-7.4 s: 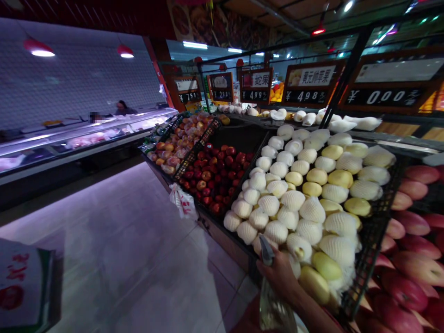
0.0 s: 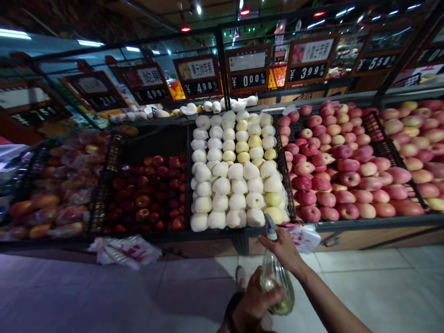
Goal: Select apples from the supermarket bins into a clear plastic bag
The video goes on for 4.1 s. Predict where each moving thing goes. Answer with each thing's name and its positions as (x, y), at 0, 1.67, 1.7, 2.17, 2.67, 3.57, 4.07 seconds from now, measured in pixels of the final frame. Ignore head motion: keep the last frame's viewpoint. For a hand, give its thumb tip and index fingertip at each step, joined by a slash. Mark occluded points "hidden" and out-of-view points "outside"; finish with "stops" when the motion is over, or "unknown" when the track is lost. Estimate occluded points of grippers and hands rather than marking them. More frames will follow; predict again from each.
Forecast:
clear spray bottle with grey nozzle: (275, 277) (196, 201) (195, 201) (187, 230) (202, 255) (230, 189) (247, 185)
left hand: (285, 292)/(280, 277) (195, 205)/(203, 201) (195, 205)/(202, 201) (186, 237)/(194, 233) (204, 267)/(211, 256) (228, 205)/(231, 193) (248, 197)/(245, 190)
right hand: (259, 236)/(261, 238) (188, 180)/(195, 183) (187, 180)/(193, 183) (180, 208)/(184, 210) (198, 226)/(204, 231) (226, 162)/(234, 167) (249, 160)/(254, 165)

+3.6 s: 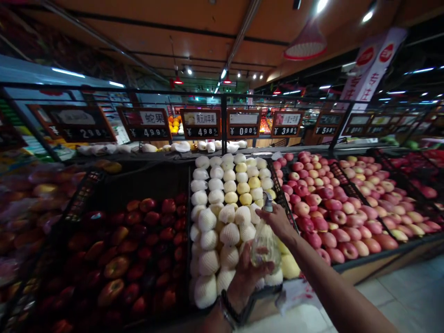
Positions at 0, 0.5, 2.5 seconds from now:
clear spray bottle with grey nozzle: (265, 241) (276, 234) outside
left hand: (271, 264)/(261, 245) (285, 250)/(272, 239) unknown
right hand: (257, 211)/(263, 215) (272, 206)/(276, 211) (203, 304)/(212, 307)

